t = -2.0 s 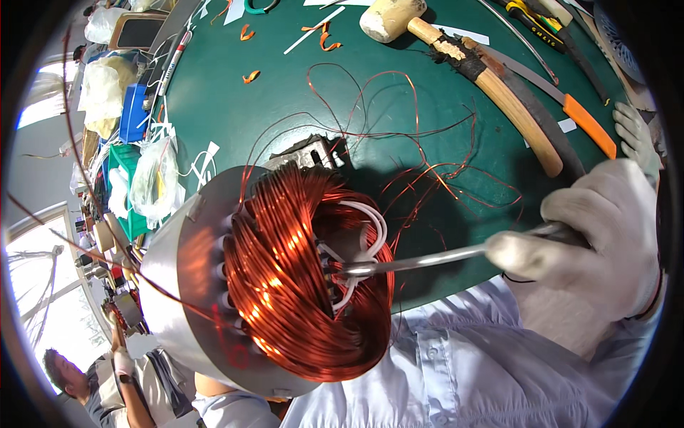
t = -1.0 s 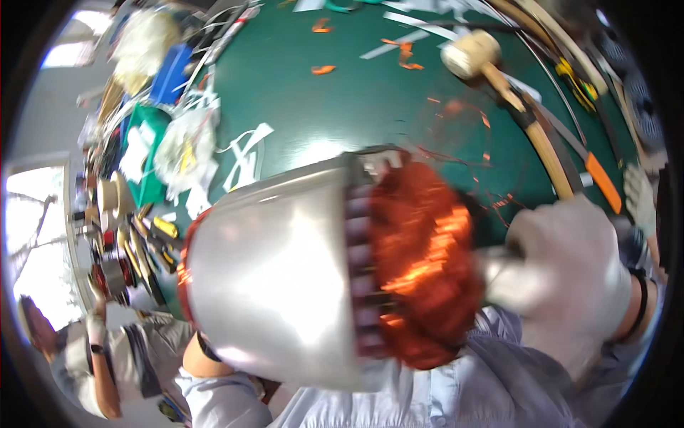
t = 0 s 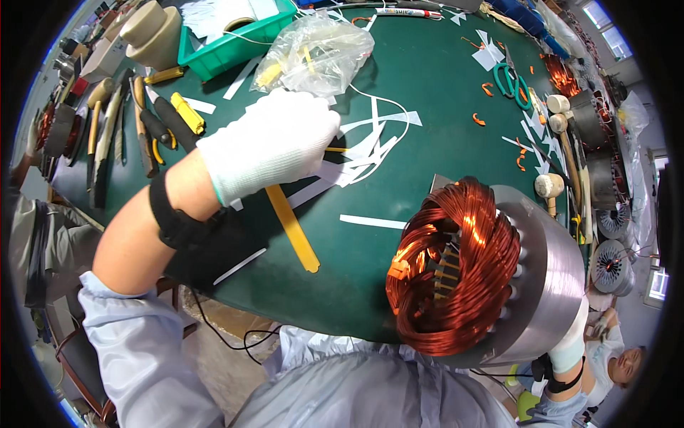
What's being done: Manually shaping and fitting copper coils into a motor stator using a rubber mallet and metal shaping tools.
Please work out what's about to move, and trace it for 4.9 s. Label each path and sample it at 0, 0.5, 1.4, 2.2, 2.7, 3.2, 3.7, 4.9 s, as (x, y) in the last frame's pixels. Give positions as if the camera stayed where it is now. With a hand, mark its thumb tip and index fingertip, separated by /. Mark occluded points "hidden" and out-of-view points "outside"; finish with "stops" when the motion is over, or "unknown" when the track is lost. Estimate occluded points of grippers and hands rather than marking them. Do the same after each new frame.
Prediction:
steel motor stator with copper coils: (497, 273) (517, 296) (510, 279) (493, 269) (485, 267) (466, 260) (496, 271) (503, 278)
thin metal shaping rod: (511, 293) (512, 288) (531, 293) hidden hidden hidden hidden hidden
thin yellow slot wedge strip: (333, 150) (396, 246) hidden (431, 234) (394, 221) (405, 227) (419, 234) hidden
flat yellow bamboo stick: (291, 225) (291, 225) (291, 225) (291, 225) hidden hidden hidden (311, 148)
left hand: (318, 138)/(315, 132) (350, 246)/(377, 235) (428, 239)/(433, 228) (383, 221)/(366, 199) (335, 227)/(354, 211) (387, 235)/(389, 224) (392, 213)/(413, 196) (334, 224)/(345, 206)
right hand: (546, 302)/(542, 284) (564, 317)/(568, 296) (566, 322)/(575, 289) (593, 308)/(594, 298) (528, 265)/(538, 228) (498, 268)/(495, 220) (484, 272)/(478, 238) (468, 258)/(450, 236)

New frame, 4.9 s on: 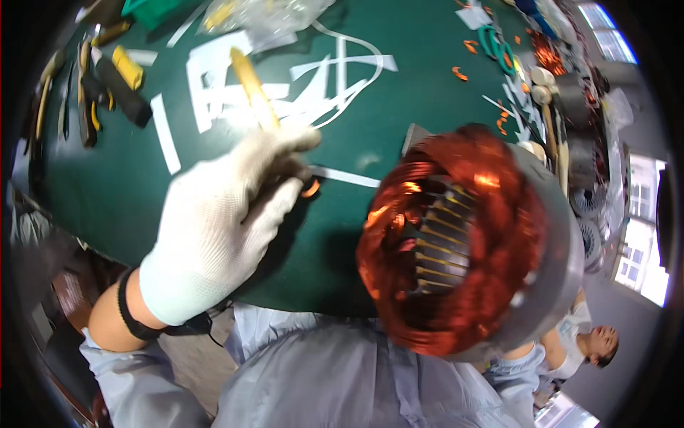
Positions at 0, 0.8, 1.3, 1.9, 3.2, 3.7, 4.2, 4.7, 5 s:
steel motor stator with copper coils: (481, 246) (326, 166) (316, 155) (289, 125) (420, 209) (458, 217) (412, 211) (372, 208) (371, 182)
mallet with black-taped wooden handle: hidden (542, 214) (557, 241) (509, 257) (540, 191) stops
flat yellow bamboo stick: (256, 94) hidden hidden hidden (264, 106) stops
left hand: (285, 186)/(298, 163) (238, 261)/(284, 174) (301, 319)/(261, 180) (220, 268)/(214, 133) (350, 264)/(333, 156) (392, 262)/(389, 209) (272, 248)/(263, 230) (258, 246)/(251, 236) (266, 240)/(265, 230)
right hand: (439, 221)/(419, 197) (516, 269)/(524, 257) (548, 256)/(534, 248) (498, 291)/(477, 301) (515, 375)/(537, 361) (532, 196)/(480, 176) (456, 308)/(448, 211) (437, 262)/(454, 201) (440, 245)/(460, 194)

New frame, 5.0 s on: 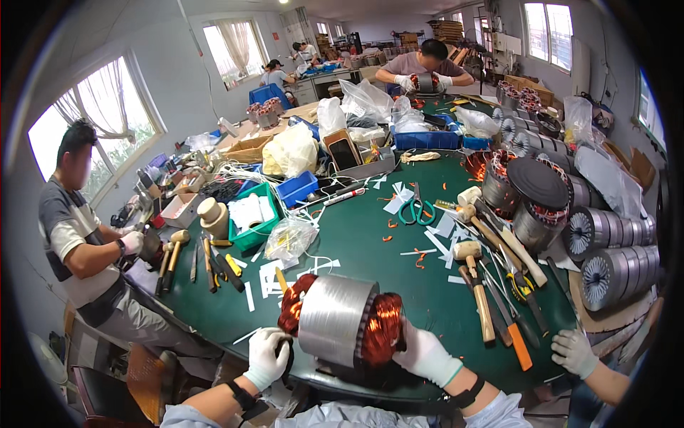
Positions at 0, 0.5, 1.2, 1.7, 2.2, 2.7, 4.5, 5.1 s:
steel motor stator with copper coils: (339, 319) (340, 307) (373, 313) (390, 331) (374, 342) (296, 305) (252, 310) (249, 312)
flat yellow bamboo stick: (281, 280) (281, 280) (281, 280) (277, 269) (276, 263) stops
bunch of white insulation paper strips: (291, 273) (291, 273) (291, 273) (269, 258) (262, 268) (262, 268) hidden hidden
left hand: (286, 344)/(286, 339) (288, 341)/(285, 332) (300, 338)/(303, 313) (288, 277)/(286, 255) (298, 311)/(321, 319) (234, 306)/(253, 296) (224, 308)/(215, 310) (229, 318)/(211, 305)
right hand: (392, 350)/(397, 315) (394, 343)/(397, 310) (442, 338)/(438, 320) (574, 302)/(574, 290) (390, 351)/(395, 324) (299, 272)/(299, 270) (397, 222)/(396, 211) (406, 188)/(426, 178)

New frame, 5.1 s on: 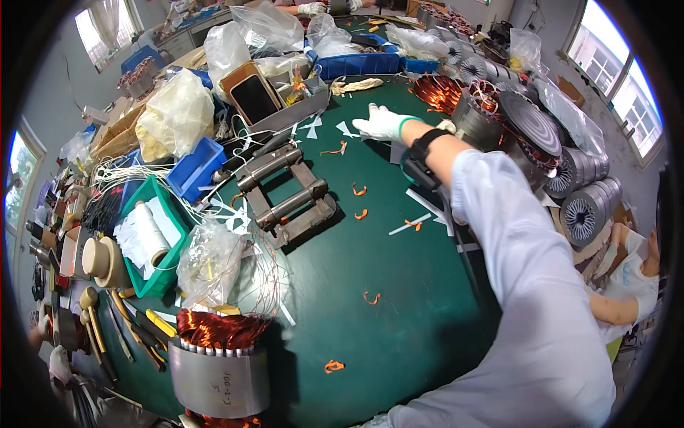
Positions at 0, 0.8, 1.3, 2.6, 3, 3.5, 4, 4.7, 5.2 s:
steel motor stator with copper coils: (219, 374) (221, 380) (220, 372) (219, 374) (208, 365) (201, 361) (201, 359) (206, 366) (208, 364)
pile of white paper and orange tape scraps: (417, 214) (417, 214) (417, 214) (373, 253) (372, 292) (372, 292) (372, 292) (377, 287) (370, 341)
left hand: (215, 417)/(181, 405) (189, 421)/(179, 401) (187, 421)/(183, 401) (188, 422)/(176, 402) (209, 402)/(166, 389) (205, 391)/(154, 380) (187, 390)/(152, 375) (220, 396)/(153, 383) outside/(199, 414)
right hand: (351, 128)/(370, 111) (300, 144)/(294, 130) (401, 126)/(404, 126) (372, 238)/(349, 219) (419, 246)/(429, 201) (446, 282)/(459, 240) (429, 204)/(448, 171) (410, 281)/(415, 231) (379, 341)/(358, 290)

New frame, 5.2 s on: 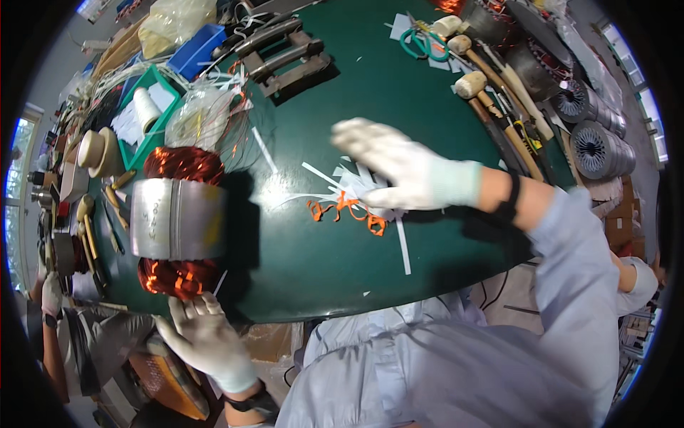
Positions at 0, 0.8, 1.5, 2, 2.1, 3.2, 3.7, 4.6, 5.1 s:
steel motor stator with copper coils: (178, 219) (178, 219) (178, 219) (178, 219) (178, 219) (176, 225) (260, 211) (422, 185) (412, 198)
pile of white paper and orange tape scraps: (355, 201) (364, 241) (235, 361) hidden hidden hidden hidden hidden hidden
left hand: (160, 326)/(170, 297) (353, 246)/(352, 202) (185, 354)/(182, 337) (129, 356)/(127, 329) (131, 347)/(137, 325) (153, 269)/(177, 250) (319, 272)/(307, 259) (243, 291)/(235, 278) (218, 313)/(207, 301)
right hand: (364, 199)/(343, 140) (364, 256)/(367, 189) (274, 336)/(231, 291) (254, 368)/(227, 343) (264, 384)/(238, 363) (290, 374)/(270, 354) (435, 271)/(419, 261) (433, 237)/(461, 192) (420, 231)/(449, 186)

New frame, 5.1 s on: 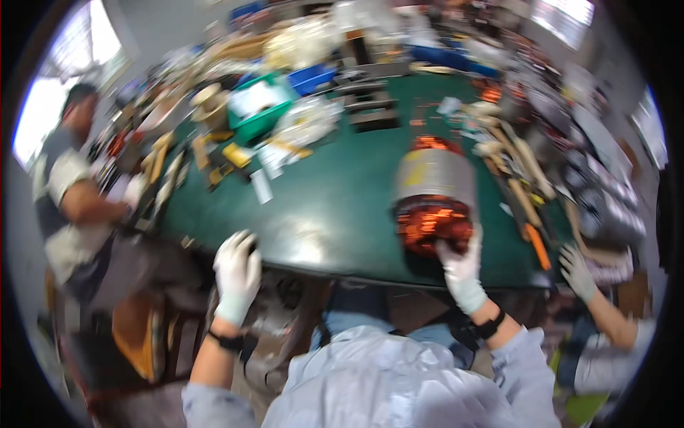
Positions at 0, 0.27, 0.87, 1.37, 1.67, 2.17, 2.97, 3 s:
mallet with black-taped wooden handle: (510, 180) (510, 180) (510, 180) (510, 180) (510, 180) (511, 179) hidden (579, 281)
long dark flat shaping tool with brown tip: (508, 198) (508, 198) (508, 198) (517, 203) (529, 282) (400, 304) (430, 278) (426, 280)
left hand: (254, 253)/(252, 238) (294, 270)/(299, 255) (347, 270)/(366, 259) (354, 273)/(368, 266) (430, 312)/(456, 295) (383, 324)/(384, 307) (416, 303)/(427, 303) (417, 303)/(427, 305)
right hand: (438, 242)/(465, 212) (458, 271)/(478, 229) (524, 262)/(527, 250) (524, 234)/(527, 215) (553, 301)/(539, 285) (522, 206)/(528, 193) (533, 325)/(538, 310) (505, 307)/(511, 292)

